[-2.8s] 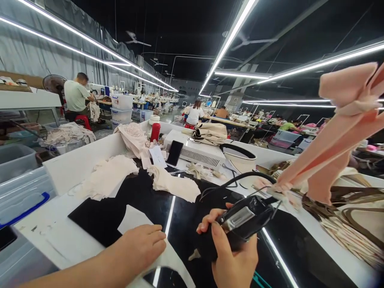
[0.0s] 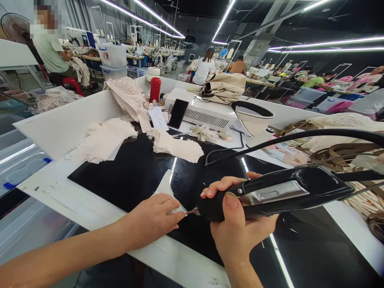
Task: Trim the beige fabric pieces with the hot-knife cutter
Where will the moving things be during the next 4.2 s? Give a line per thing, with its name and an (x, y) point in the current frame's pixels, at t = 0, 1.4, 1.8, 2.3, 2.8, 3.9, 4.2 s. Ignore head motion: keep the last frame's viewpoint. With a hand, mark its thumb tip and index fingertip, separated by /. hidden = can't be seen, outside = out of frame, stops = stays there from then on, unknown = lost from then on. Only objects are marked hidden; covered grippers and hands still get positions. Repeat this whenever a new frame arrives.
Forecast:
black hot-knife cutter: (273, 194) (254, 182) (251, 173) (244, 175) (253, 185) (240, 173) (234, 168)
beige fabric piece: (167, 198) (166, 198) (167, 197) (166, 200) (164, 221) (166, 214) (166, 214)
left hand: (175, 225)/(183, 214) (171, 223)/(181, 215) (172, 223)/(181, 215) (174, 233)/(182, 217) (166, 221)/(171, 212) stops
right hand: (221, 184)/(249, 175) (212, 176)/(236, 166) (209, 170)/(231, 161) (204, 172)/(226, 163) (206, 179)/(229, 168) (201, 168)/(223, 160) (197, 166)/(219, 158)

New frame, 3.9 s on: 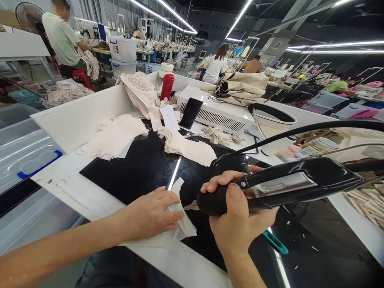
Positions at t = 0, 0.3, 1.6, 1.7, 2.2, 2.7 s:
black hot-knife cutter: (276, 188) (267, 181) (278, 197) (276, 196) (271, 185) (262, 176)
beige fabric piece: (175, 218) (175, 217) (163, 227) stops
left hand: (177, 225)/(183, 216) (177, 226)/(183, 217) (161, 199)/(179, 211) stops
right hand: (226, 176)/(252, 169) (220, 174)/(246, 167) (225, 185)/(252, 175) (226, 185)/(252, 175) (222, 175)/(249, 168) (220, 168)/(244, 163)

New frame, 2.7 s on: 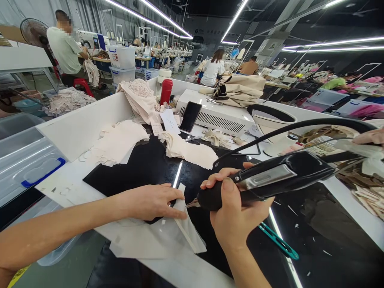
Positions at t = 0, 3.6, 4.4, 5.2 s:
black hot-knife cutter: (265, 179) outside stops
beige fabric piece: (168, 232) (153, 242) stops
teal thread snips: (276, 239) (201, 225) (192, 228) (190, 229)
left hand: (165, 205)/(185, 217) (190, 227)/(192, 224) (184, 231)/(186, 232) (183, 231)/(186, 232)
right hand: (222, 173)/(246, 167) (211, 234)/(194, 217) (200, 232)/(184, 223) (201, 233)/(182, 222)

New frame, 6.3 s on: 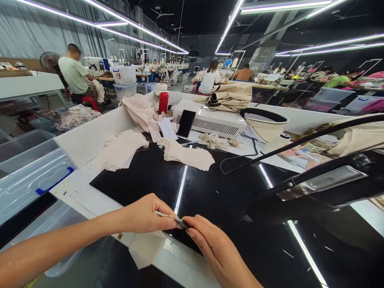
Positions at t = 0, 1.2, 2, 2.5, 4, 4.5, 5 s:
beige fabric piece: (150, 242) (151, 242) (151, 244) (151, 245) (176, 207) (169, 210) (165, 193)
left hand: (177, 227)/(183, 231) (180, 233)/(180, 232) (178, 227)/(175, 236) (178, 229)/(176, 239) (175, 215)/(175, 214) (176, 206)/(177, 206) (158, 175)/(157, 179)

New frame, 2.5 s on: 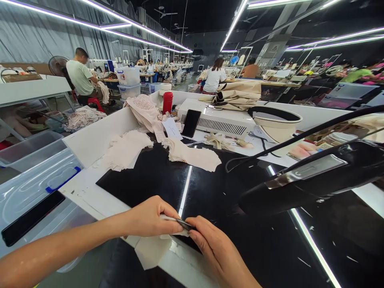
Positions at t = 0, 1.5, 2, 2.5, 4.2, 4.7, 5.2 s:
beige fabric piece: (156, 244) (181, 208) (173, 210) (170, 194) (198, 158) (194, 155) (194, 155)
teal thread snips: (186, 225) hidden hidden hidden (361, 247) (361, 247) hidden
left hand: (182, 229)/(180, 239) (180, 215)/(180, 214) (180, 206)/(181, 206) (162, 175)/(161, 179) (183, 157)/(185, 148) (131, 154)/(126, 155) (135, 148)/(132, 146)

